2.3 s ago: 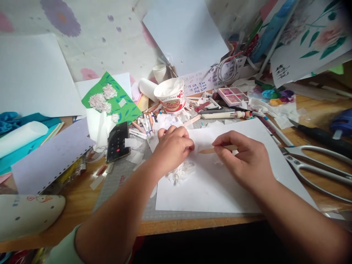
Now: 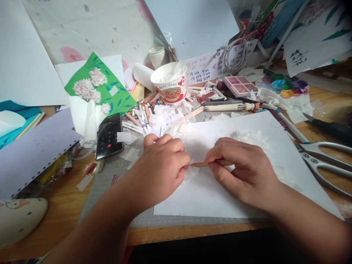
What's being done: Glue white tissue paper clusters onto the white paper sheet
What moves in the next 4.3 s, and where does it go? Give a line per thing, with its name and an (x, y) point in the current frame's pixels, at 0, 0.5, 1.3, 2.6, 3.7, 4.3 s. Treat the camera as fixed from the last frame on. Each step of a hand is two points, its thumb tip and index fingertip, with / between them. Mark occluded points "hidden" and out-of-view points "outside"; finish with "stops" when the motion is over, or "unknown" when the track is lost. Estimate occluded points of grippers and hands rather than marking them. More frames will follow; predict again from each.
left hand: (178, 166)/(179, 174) (178, 165)/(180, 173) (178, 168)/(178, 178) (177, 169)/(185, 171) (177, 173)/(184, 180) (177, 167)/(182, 170)
right hand: (219, 164)/(212, 170) (215, 168)/(207, 172) (222, 159)/(218, 164) (222, 167)/(217, 172) (223, 167)/(218, 172) (220, 169)/(216, 174)

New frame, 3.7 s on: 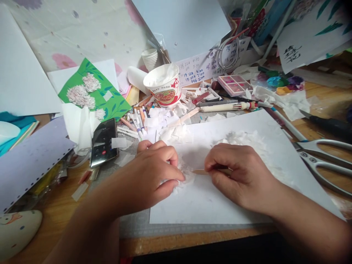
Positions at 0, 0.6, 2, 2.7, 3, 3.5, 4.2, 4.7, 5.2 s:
pointed wooden craft stick: (209, 172) (205, 174) (213, 153) (222, 149) (218, 150) (213, 148) (213, 168) (220, 164) (204, 167)
left hand: (172, 180)/(180, 186) (172, 172)/(177, 175) (168, 151)/(176, 148) (155, 129)/(161, 128) (164, 141)/(163, 137) (171, 143)/(174, 144) (178, 160)/(181, 167) (182, 157)/(183, 164) (180, 160)/(184, 165)
right hand: (218, 172)/(213, 178) (216, 174)/(211, 180) (227, 155)/(225, 159) (236, 152)/(232, 158) (230, 152)/(228, 158) (220, 152)/(217, 155) (221, 165)/(219, 174) (227, 158)/(228, 170) (213, 166)/(206, 171)

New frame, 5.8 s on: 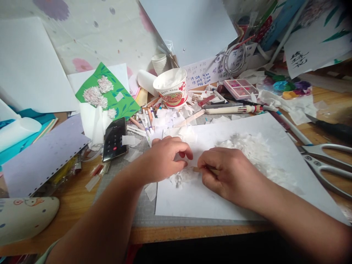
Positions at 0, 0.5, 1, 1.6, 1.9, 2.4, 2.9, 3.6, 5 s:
pointed wooden craft stick: (198, 169) (216, 158) (207, 167) (239, 146) (237, 143) (215, 146) (215, 145) (203, 156) (222, 143)
left hand: (181, 161)/(189, 162) (182, 162)/(187, 167) (179, 160)/(184, 166) (186, 143)/(188, 136) (183, 139)/(185, 140) (179, 143)/(182, 146) (182, 142)/(184, 145) (187, 163)/(188, 166) (182, 148)/(186, 145)
right hand: (209, 171)/(205, 177) (212, 156)/(216, 165) (208, 168)/(209, 175) (235, 143)/(236, 150) (234, 142)/(234, 148) (219, 148)/(215, 151) (219, 147)/(217, 149) (205, 151)/(205, 157) (229, 134)/(227, 142)

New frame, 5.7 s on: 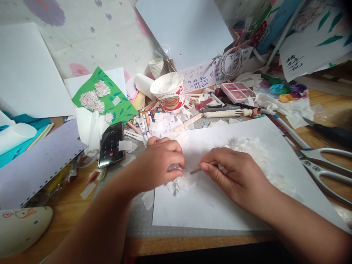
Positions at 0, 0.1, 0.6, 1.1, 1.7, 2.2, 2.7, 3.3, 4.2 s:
pointed wooden craft stick: (201, 169) (201, 169) (200, 171) (198, 169) (196, 165) (199, 172) (213, 160) (211, 160) (209, 160)
left hand: (182, 171)/(182, 172) (180, 172)/(180, 172) (179, 175)/(179, 175) (181, 176)/(180, 176) (182, 177)/(179, 177) (174, 153)/(178, 151) (175, 148)/(176, 151) (165, 146)/(171, 145) (173, 144)/(173, 148)
right hand: (203, 165)/(203, 173) (204, 166)/(203, 173) (204, 169)/(203, 180) (203, 170)/(204, 179) (205, 168)/(203, 172) (207, 169)/(204, 176) (222, 155)/(222, 165) (217, 155)/(216, 164) (217, 156)/(216, 164)

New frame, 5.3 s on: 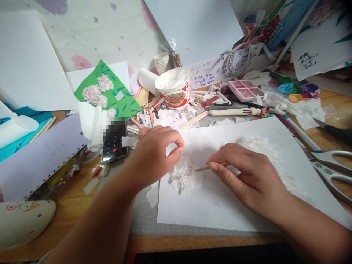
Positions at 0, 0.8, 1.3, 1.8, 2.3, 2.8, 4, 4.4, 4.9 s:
pointed wooden craft stick: (207, 168) (200, 168) (208, 164) (211, 159) (208, 165) (208, 166) (217, 156) (203, 163) (198, 160)
left hand: (177, 148)/(179, 151) (183, 166)/(185, 172) (172, 148)/(178, 145) (172, 163)/(182, 159) (178, 149)/(181, 153) (181, 154)/(189, 149) (188, 166)/(189, 174) (185, 163)/(187, 166) (181, 171)/(187, 166)
right hand: (213, 165)/(212, 173) (205, 163)/(205, 170) (212, 158)/(213, 167) (216, 157)/(216, 163) (213, 164)/(212, 171) (213, 162)/(211, 170) (224, 152)/(223, 161) (207, 159)/(207, 166) (202, 152)/(203, 160)

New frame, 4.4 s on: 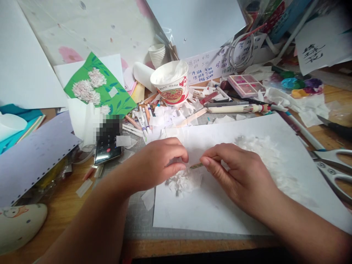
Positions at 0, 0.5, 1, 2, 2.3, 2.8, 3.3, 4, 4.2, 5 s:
pointed wooden craft stick: (201, 164) (196, 161) (196, 162) (196, 155) (195, 155) (199, 154) (261, 141) (217, 154) (211, 155) (186, 174)
small white tissue piece: hidden hidden hidden hidden hidden hidden (227, 156) (195, 168) (189, 167) hidden
left hand: (182, 165)/(184, 167) (178, 172)/(184, 167) (180, 172)/(184, 168) (180, 173)/(187, 167) (179, 173)/(186, 167) (179, 174)/(186, 165) (187, 175)/(194, 168) (176, 178)/(186, 183) (173, 178)/(185, 179) (174, 171)/(182, 176)
right hand: (205, 160)/(205, 168) (200, 153)/(201, 161) (199, 153)/(202, 161) (199, 146)/(209, 154) (198, 147)/(209, 155) (202, 140)/(215, 152) (273, 128)/(275, 149) (216, 149)/(222, 156) (210, 151)/(216, 157) (194, 166)/(201, 175)

